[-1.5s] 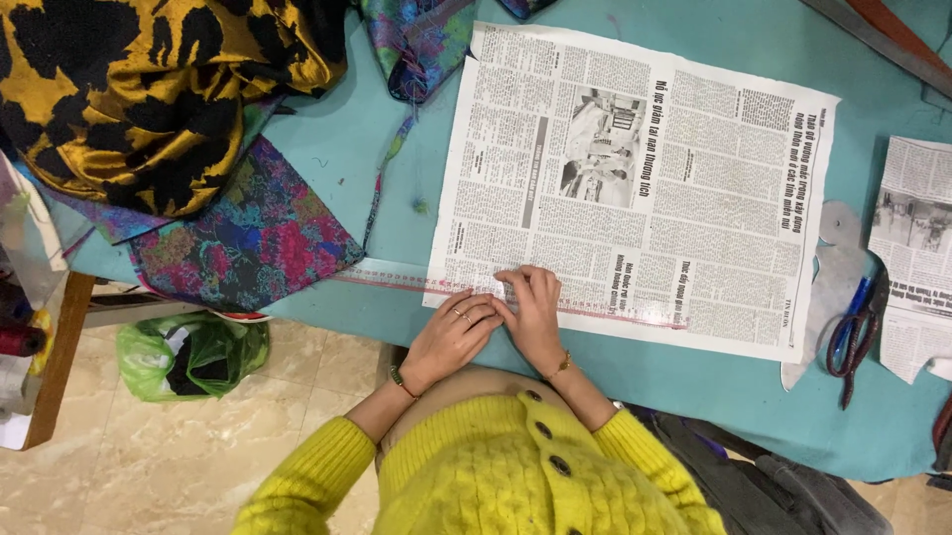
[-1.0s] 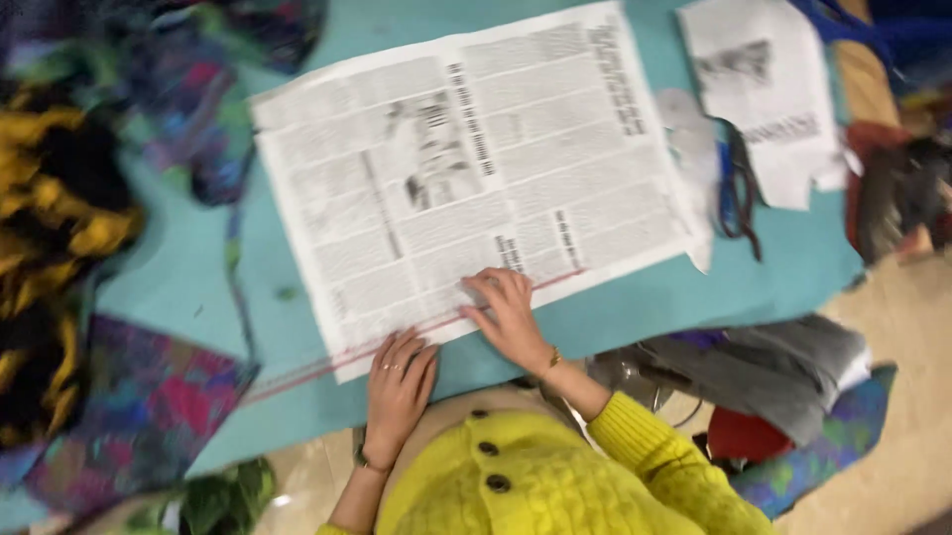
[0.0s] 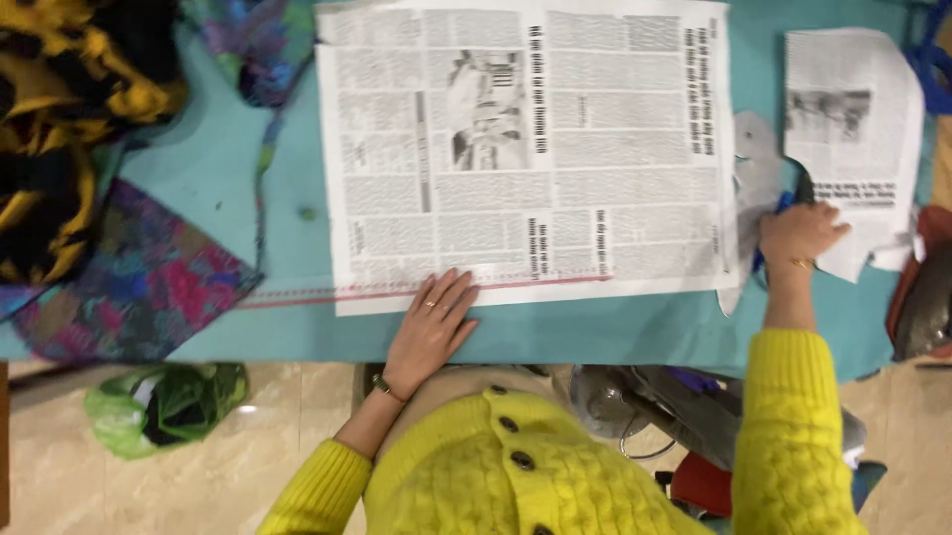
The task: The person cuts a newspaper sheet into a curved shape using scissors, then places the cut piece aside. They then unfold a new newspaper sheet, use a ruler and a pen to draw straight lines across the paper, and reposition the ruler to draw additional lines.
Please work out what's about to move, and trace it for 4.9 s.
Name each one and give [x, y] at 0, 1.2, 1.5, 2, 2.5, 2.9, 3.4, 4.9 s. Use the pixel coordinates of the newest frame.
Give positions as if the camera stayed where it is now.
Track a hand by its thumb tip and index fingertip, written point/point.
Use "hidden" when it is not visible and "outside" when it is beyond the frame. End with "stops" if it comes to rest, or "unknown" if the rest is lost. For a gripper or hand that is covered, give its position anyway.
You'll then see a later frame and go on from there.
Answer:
blue pen: [775, 220] [644, 258] [675, 279] [663, 283] [655, 280] [658, 280] [638, 299] [565, 302]
left hand: [479, 320]/[480, 288] [472, 324]/[472, 291] [495, 316]/[492, 285] [584, 305]/[599, 269] [585, 302]/[601, 266] [586, 302]/[601, 265] [563, 315]/[575, 276] [509, 326]/[504, 286]
right hand: [765, 212]/[807, 208] [628, 258]/[633, 252] [706, 263]/[665, 254] [669, 276]/[657, 271] [653, 271]/[644, 270] [654, 270]/[644, 271] [622, 284]/[626, 286] [544, 294]/[541, 291]

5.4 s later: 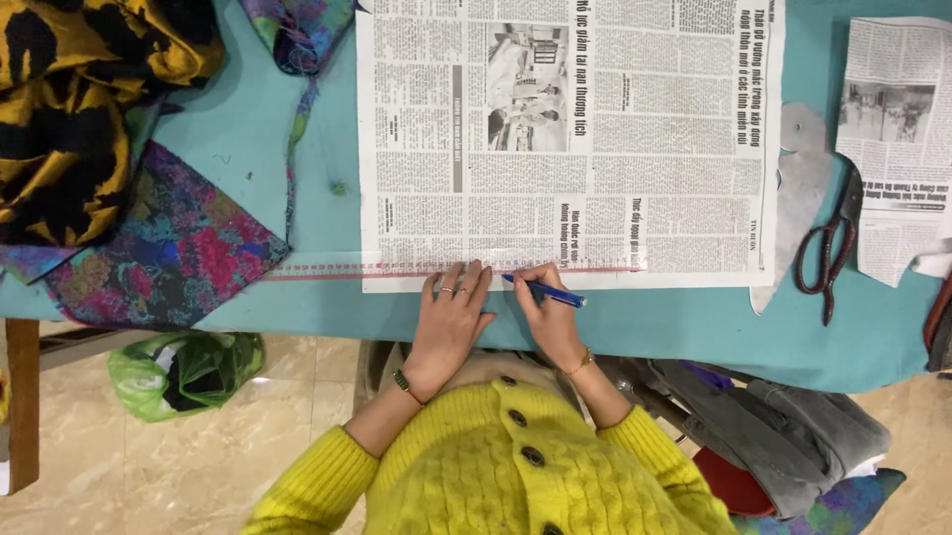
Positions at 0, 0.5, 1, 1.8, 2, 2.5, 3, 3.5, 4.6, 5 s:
clear ruler with red markings: [454, 266] [450, 266] [441, 267] [506, 111] [476, 93] [444, 61] [444, 65] [436, 63] stops
blue pen: [544, 290] [544, 289] [551, 277] [647, 103] [620, 75] [591, 56] [568, 58] [548, 54] [521, 54] [519, 50]
multicoloured floral fabric: [297, 27] [297, 27] [297, 27] [297, 27] [297, 27] outside outside outside stops
left hand: [491, 317]/[489, 273] [489, 316]/[486, 274] [468, 289]/[454, 253] [455, 148]/[445, 113] [399, 110]/[372, 77] [331, 58]/[313, 26] [324, 51]/[296, 31] [329, 56]/[305, 38] [317, 49]/[303, 39] [317, 50]/[303, 37]
right hand: [515, 282]/[522, 280] [518, 281]/[520, 282] [522, 277]/[531, 263] [601, 103]/[630, 93] [578, 80]/[605, 70] [553, 59]/[579, 46] [523, 83]/[557, 51] [504, 76]/[538, 47] [480, 74]/[512, 48] [478, 72]/[510, 47]

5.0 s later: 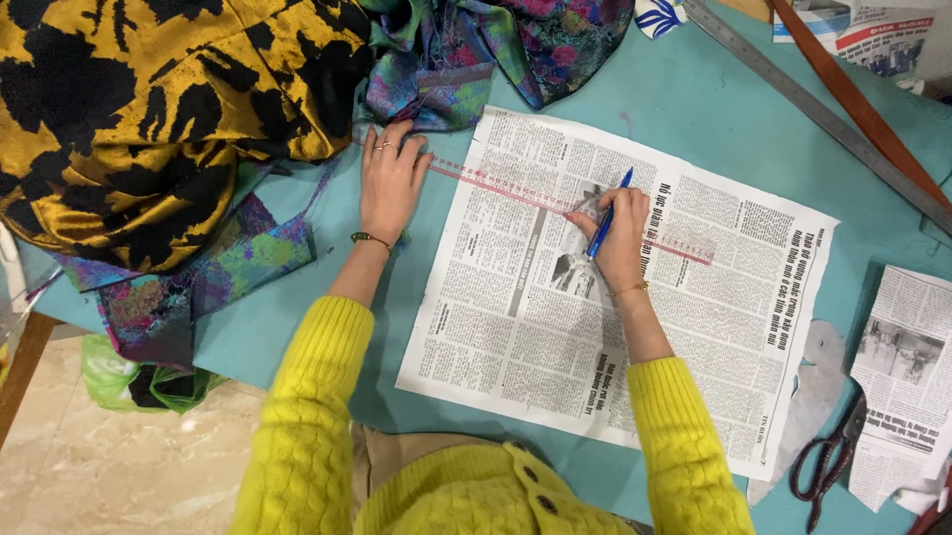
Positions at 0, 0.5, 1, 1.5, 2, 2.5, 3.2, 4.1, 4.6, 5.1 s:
blue pen: [610, 214] [609, 216] [746, 277] [764, 269] [771, 263] [729, 281] [760, 295] [734, 266] [737, 266] [711, 225]
left hand: [431, 154]/[423, 141] [550, 224]/[560, 208] [583, 245]/[587, 209] [637, 267]/[646, 238] [642, 268]/[656, 238] [646, 269]/[658, 233] [641, 267]/[657, 235] [642, 266]/[658, 233] [642, 266]/[658, 233] [637, 266]/[643, 224]
right hand: [566, 217]/[602, 208] [566, 218]/[601, 208] [744, 242]/[734, 226] [760, 249]/[750, 256] [761, 246]/[747, 254] [732, 262]/[724, 252] [762, 273]/[751, 257] [714, 246]/[705, 258] [717, 245]/[707, 258] [695, 206]/[687, 211]

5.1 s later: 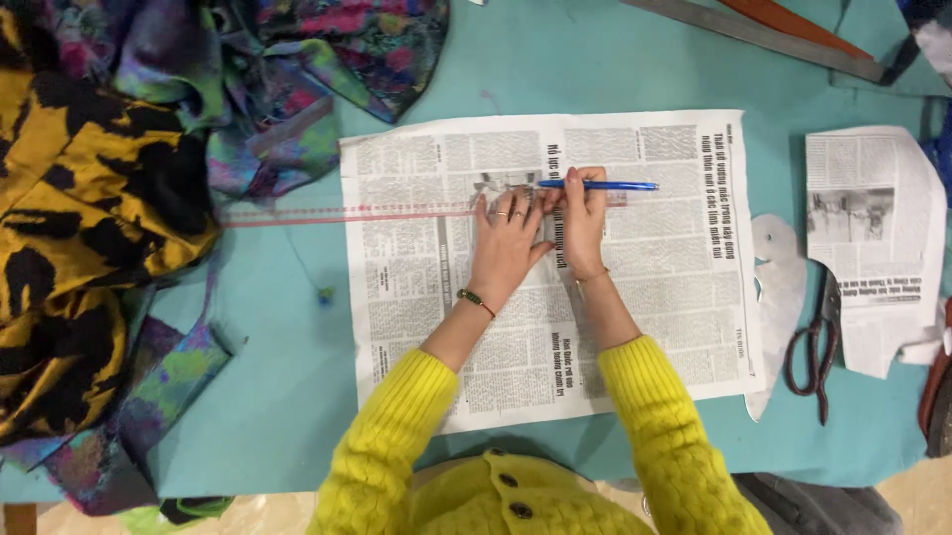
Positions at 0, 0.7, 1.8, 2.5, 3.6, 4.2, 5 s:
clear ruler with red markings: [422, 208] [419, 210] [416, 213] [416, 217] [425, 219] [654, 283] [636, 319]
blue pen: [597, 184] [540, 194] [526, 204] [546, 220] [563, 306] [747, 488] [682, 494]
left hand: [552, 244]/[542, 202] [471, 241]/[453, 206] [473, 245]/[458, 212] [444, 265]/[437, 251] [419, 225]/[392, 198] [656, 221]/[653, 228] [634, 288]/[635, 236]
right hand: [574, 171]/[570, 179] [507, 189]/[510, 196] [497, 201]/[500, 209] [524, 238]/[543, 249] [572, 341]/[576, 324] [706, 480]/[715, 488] [644, 485]/[666, 519]

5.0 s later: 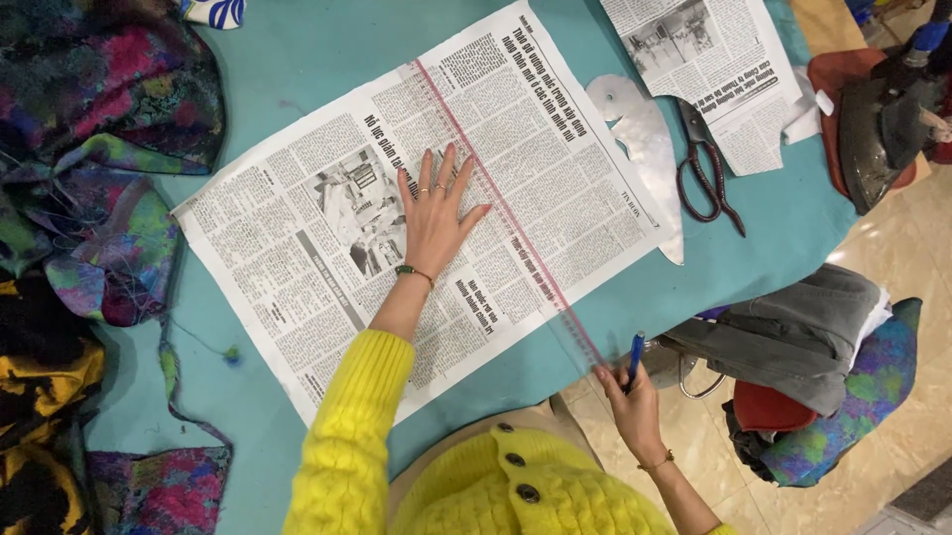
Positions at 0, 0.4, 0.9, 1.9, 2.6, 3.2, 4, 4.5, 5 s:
clear ruler with red markings: [506, 230] [505, 227] [509, 225] [513, 237] [509, 240] [509, 239] [506, 247] [483, 259] [482, 257]
blue pen: [634, 361] [630, 361] [627, 359] [675, 311] [496, 127] [597, 284] [595, 370] [585, 382] [585, 377]
left hand: [492, 204]/[470, 158] [496, 206]/[470, 157] [505, 208]/[475, 155] [503, 212]/[471, 157] [511, 239]/[471, 171] [509, 237]/[469, 168] [513, 237]/[464, 174] [482, 247]/[439, 186] [483, 242]/[442, 187]
right hand: [600, 371]/[629, 390] [597, 370]/[625, 386] [592, 364]/[616, 378] [646, 308]/[630, 319] [472, 130]/[469, 120] [571, 288]/[565, 283] [588, 375]/[597, 358] [576, 386]/[578, 368] [579, 382]/[576, 363]

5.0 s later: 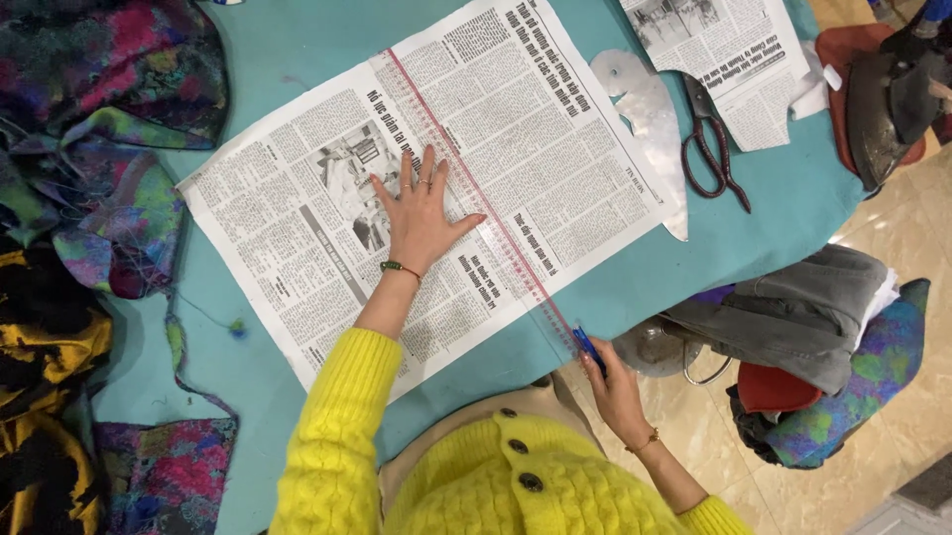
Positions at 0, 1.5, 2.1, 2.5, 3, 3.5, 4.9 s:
clear ruler with red markings: [486, 230] [490, 228] [486, 233] [488, 234] [490, 234] [489, 228] [316, 202]
blue pen: [591, 352] [594, 304] [509, 200] [479, 149] [469, 125] [569, 278] [473, 388]
left hand: [488, 216]/[447, 160] [489, 228]/[445, 162] [486, 229]/[444, 165] [487, 227]/[444, 165] [487, 230]/[444, 166] [484, 228]/[445, 165] [370, 255]/[332, 212]
right hand: [584, 357]/[581, 339] [584, 305]/[579, 298] [498, 204]/[496, 197] [467, 152]/[466, 148] [459, 126]/[456, 124] [551, 282]/[555, 278] [447, 401]/[439, 353]

